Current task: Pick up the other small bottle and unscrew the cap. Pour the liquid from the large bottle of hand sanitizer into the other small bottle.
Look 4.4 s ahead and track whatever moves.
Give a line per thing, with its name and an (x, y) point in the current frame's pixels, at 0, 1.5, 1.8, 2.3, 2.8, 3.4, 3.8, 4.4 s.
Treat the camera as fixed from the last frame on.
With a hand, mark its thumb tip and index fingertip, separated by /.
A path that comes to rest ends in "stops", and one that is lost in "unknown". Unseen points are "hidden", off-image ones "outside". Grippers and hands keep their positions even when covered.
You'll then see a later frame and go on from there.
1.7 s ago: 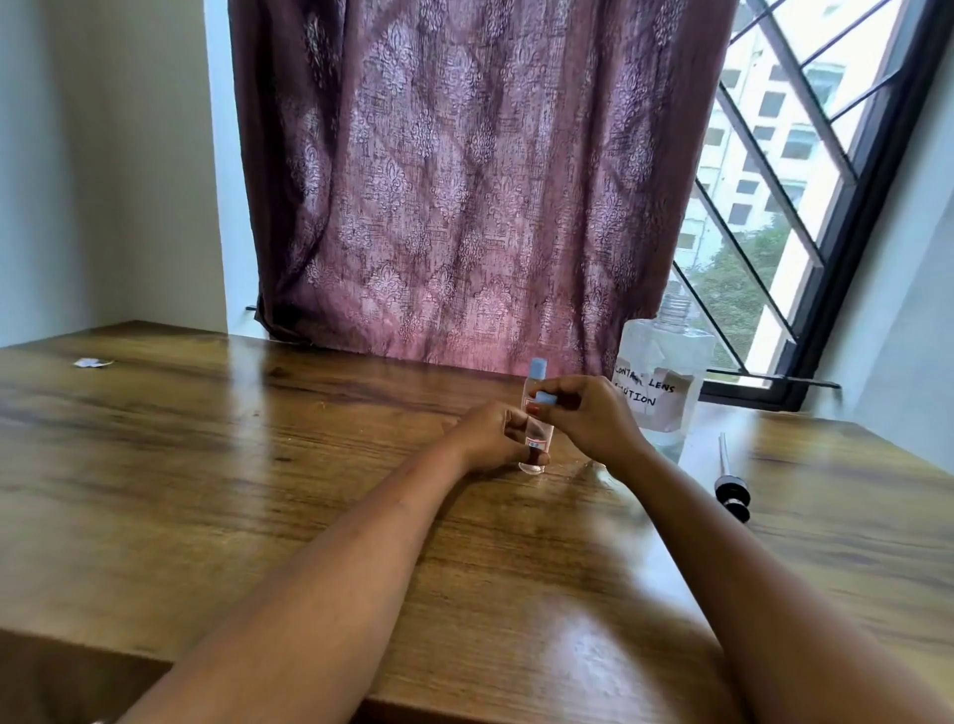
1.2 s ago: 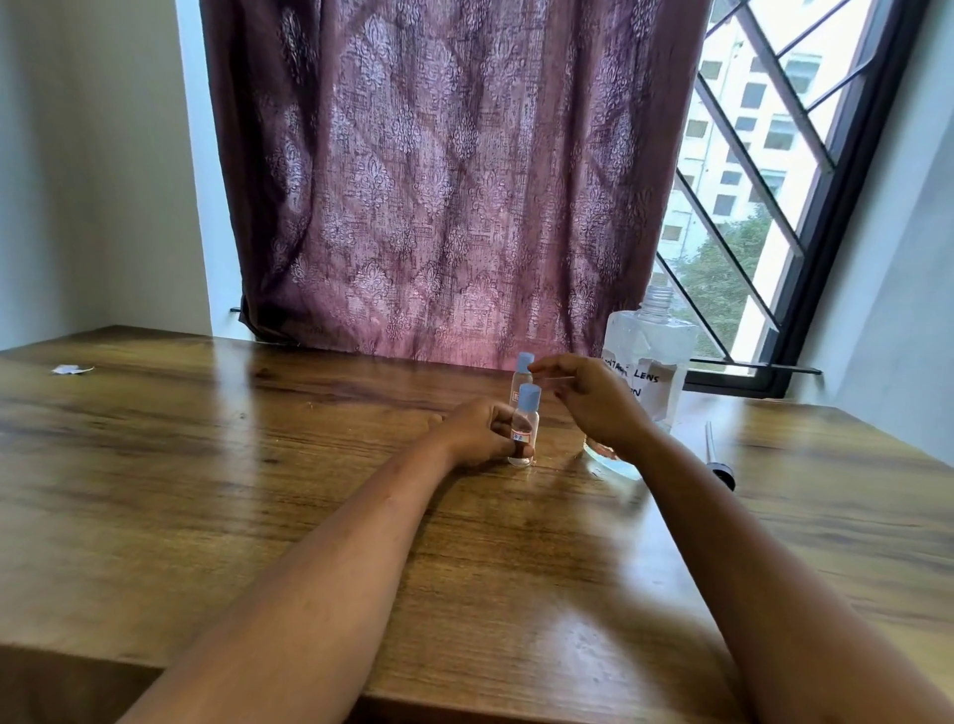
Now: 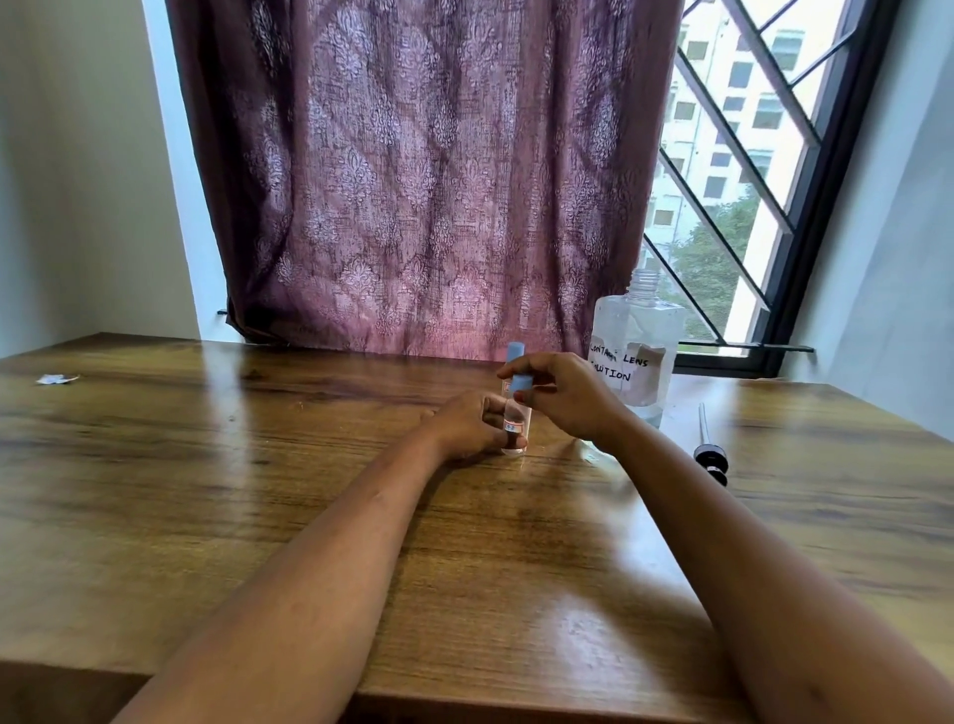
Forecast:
small clear bottle: (516, 427) (495, 405) (489, 402) (487, 402) (505, 413) (510, 419) (512, 417) (504, 411)
small blue cap: (522, 385) (474, 491) (437, 495) (439, 482) (565, 451) (573, 462) stops
large clear labeled bottle: (632, 370) (632, 370) (632, 370) (632, 370) (632, 370) (632, 370) (620, 372) (610, 384)
left hand: (524, 446)/(526, 420) (497, 426)/(492, 399) (501, 427)/(488, 400) (487, 429)/(481, 402) (519, 436)/(507, 410) (531, 419)/(509, 388) (536, 414)/(513, 393) (524, 402)/(508, 383)
right hand: (516, 397)/(498, 373) (471, 476)/(486, 463) (441, 500)/(443, 480) (411, 501)/(421, 477) (558, 477)/(557, 454) (636, 275)/(655, 277) (585, 347)/(652, 297) (567, 393)/(567, 327)

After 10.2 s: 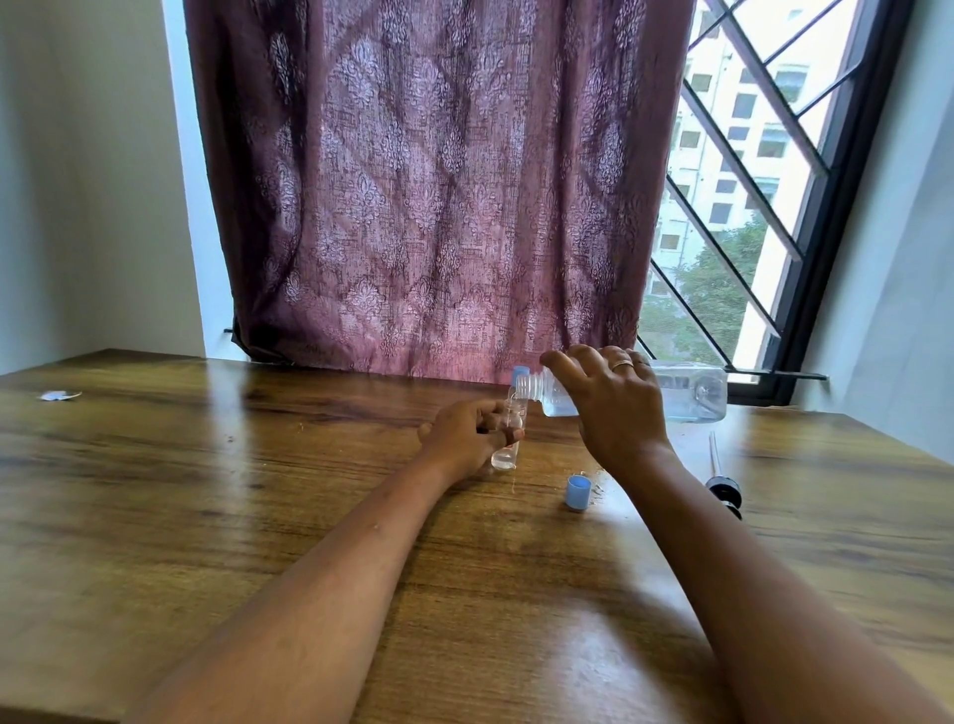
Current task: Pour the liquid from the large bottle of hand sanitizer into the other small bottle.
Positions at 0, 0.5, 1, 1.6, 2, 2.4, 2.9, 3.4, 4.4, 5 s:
large clear labeled bottle: (630, 391) (629, 391) (630, 391) (630, 390) (630, 390) (629, 390) (629, 391) (629, 389) (605, 388) (602, 400)
right hand: (594, 405)/(550, 352) (595, 403)/(551, 355) (594, 403)/(553, 353) (592, 406)/(549, 353) (592, 408)/(548, 352) (592, 405)/(549, 353) (591, 407)/(548, 352) (594, 404)/(548, 352) (556, 393)/(561, 325) (566, 362)/(639, 325)

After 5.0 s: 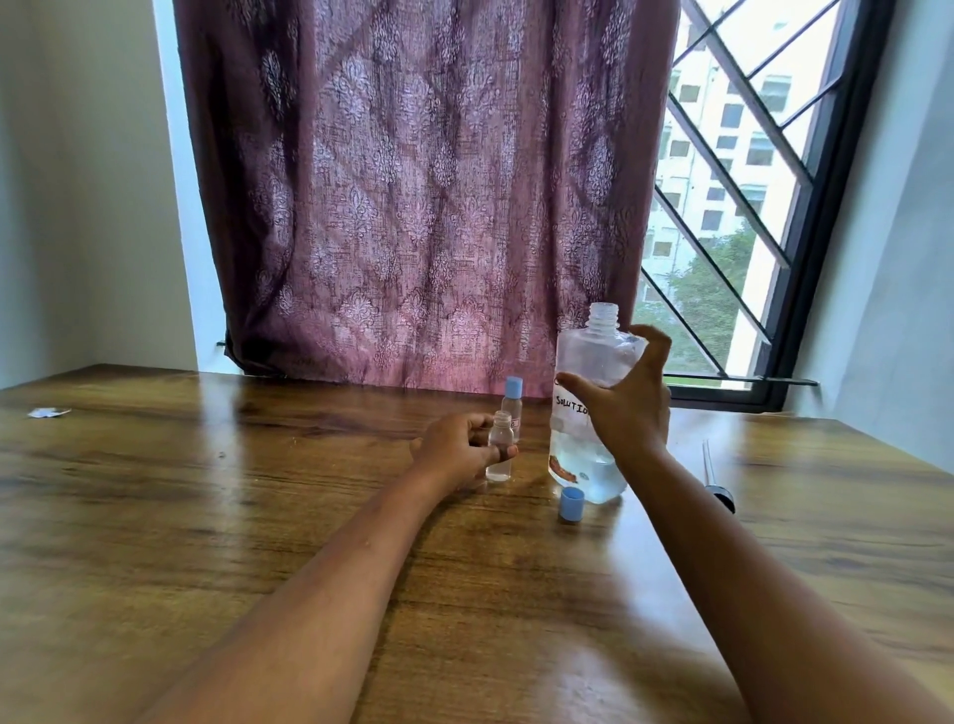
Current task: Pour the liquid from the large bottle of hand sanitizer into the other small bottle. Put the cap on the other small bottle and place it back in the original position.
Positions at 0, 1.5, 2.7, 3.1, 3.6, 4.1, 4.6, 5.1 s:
small clear bottle: (501, 449) (506, 453) (505, 455) (505, 455) (506, 456) (506, 461) (462, 429) (463, 415)
small blue cap: (571, 505) (511, 404) (508, 415) (508, 418) (509, 418) (509, 410) (462, 396) (464, 386)
left hand: (519, 450)/(505, 422) (518, 460)/(511, 437) (524, 459)/(518, 444) (520, 457)/(514, 447) (515, 461)/(511, 451) (505, 458)/(504, 458) (478, 428)/(451, 408) (478, 430)/(456, 411)
right hand: (558, 373)/(629, 336) (509, 395)/(508, 388) (539, 395)/(526, 379) (518, 417)/(496, 407) (521, 426)/(491, 406) (517, 416)/(495, 386) (533, 443)/(515, 421) (517, 450)/(509, 439)

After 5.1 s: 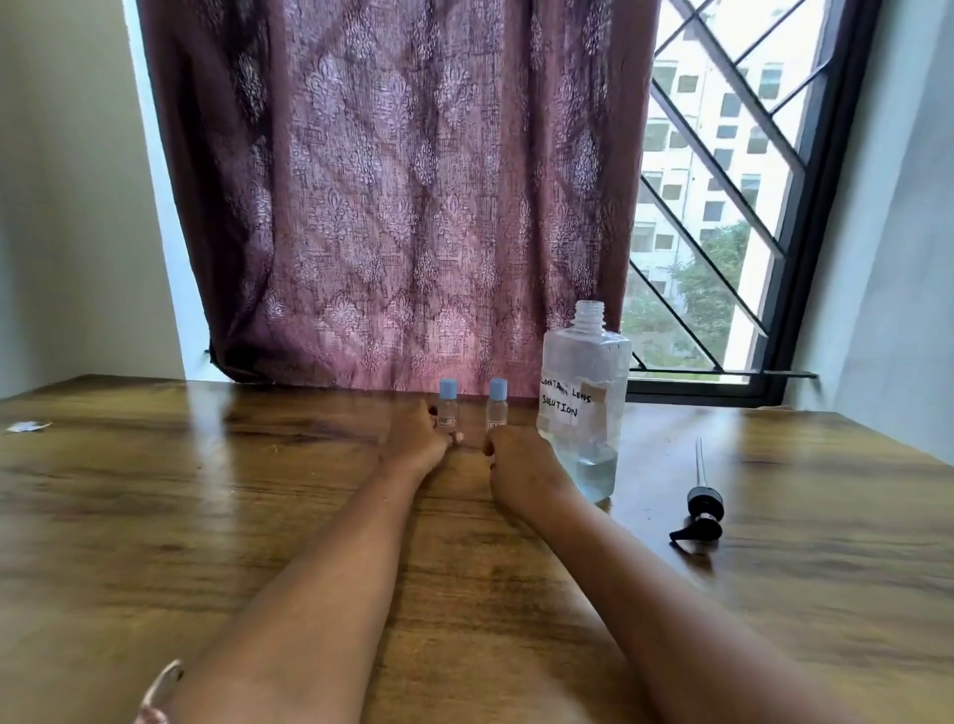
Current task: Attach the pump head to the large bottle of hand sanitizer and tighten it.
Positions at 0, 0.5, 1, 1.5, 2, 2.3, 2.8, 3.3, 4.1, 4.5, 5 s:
large clear labeled bottle: (583, 405) (583, 405) (584, 415) (572, 412) (570, 416) (574, 415) (572, 419) (574, 417) (586, 419) (601, 431) (599, 442)
black pump head with tube: (704, 508) (704, 508) (660, 491) (732, 199) (756, 25) (691, 95) (580, 285) (583, 286) (600, 297) (610, 298) (608, 300)
left hand: (463, 434)/(440, 415) (562, 437)/(533, 399) (620, 453)/(542, 377) (605, 442)/(545, 388) (606, 447)/(544, 395) (611, 450)/(549, 394) (610, 448)/(547, 389) (614, 445)/(546, 383) (627, 452)/(559, 385) (631, 460)/(588, 397) (643, 417)/(609, 387)
right hand: (498, 455)/(491, 443) (660, 454)/(638, 462) (687, 502)/(648, 490) (688, 223)/(706, 207) (698, 59)/(720, 51) (649, 121)/(666, 118) (556, 313)/(570, 307) (563, 289)/(575, 285) (565, 310)/(599, 290) (607, 300)/(590, 296) (608, 310)/(590, 301)

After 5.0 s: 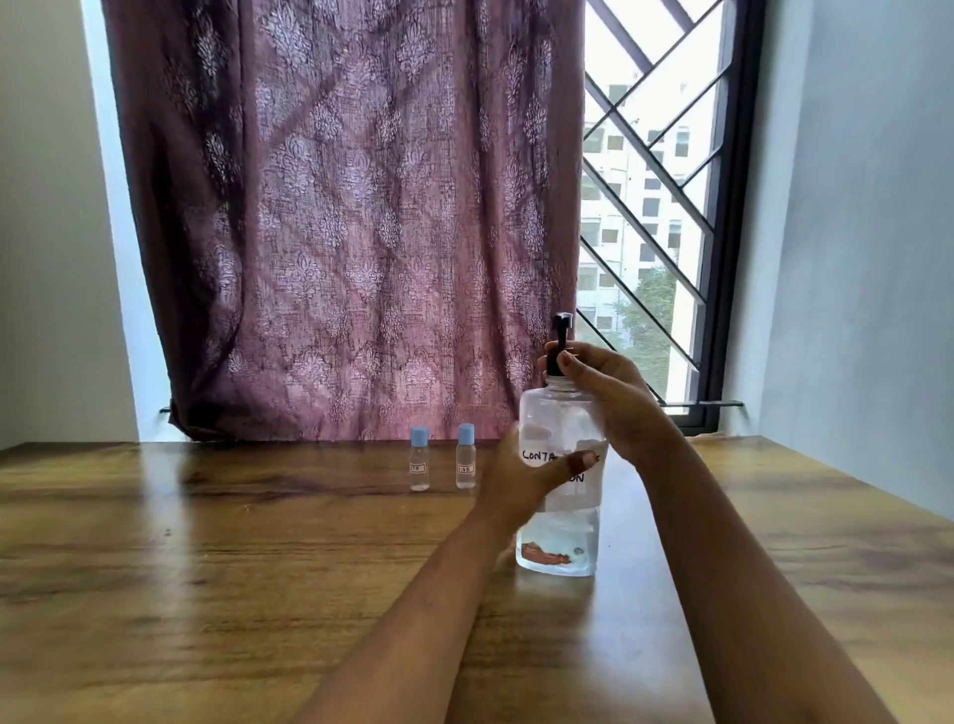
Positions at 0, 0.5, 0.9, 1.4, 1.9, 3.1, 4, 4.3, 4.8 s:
large clear labeled bottle: (560, 478) (554, 484) (554, 486) (554, 487) (553, 487) (551, 487) (538, 467) (543, 452) (584, 436)
black pump head with tube: (559, 355) (555, 361) (558, 355) (560, 360) (559, 363) (553, 362) (541, 355) (544, 350) (588, 345)
left hand: (596, 454)/(565, 428) (559, 454)/(561, 420) (584, 460)/(583, 417) (583, 461)/(575, 410) (582, 464)/(579, 412) (578, 456)/(569, 409) (552, 430)/(532, 400) (520, 431)/(486, 408) (453, 463)/(446, 450)
right hand: (560, 362)/(544, 355) (561, 361)/(534, 353) (540, 376)/(550, 358) (553, 377)/(534, 360) (562, 369)/(535, 358) (548, 366)/(531, 362) (555, 450)/(538, 397) (541, 462)/(547, 426) (579, 439)/(607, 407)

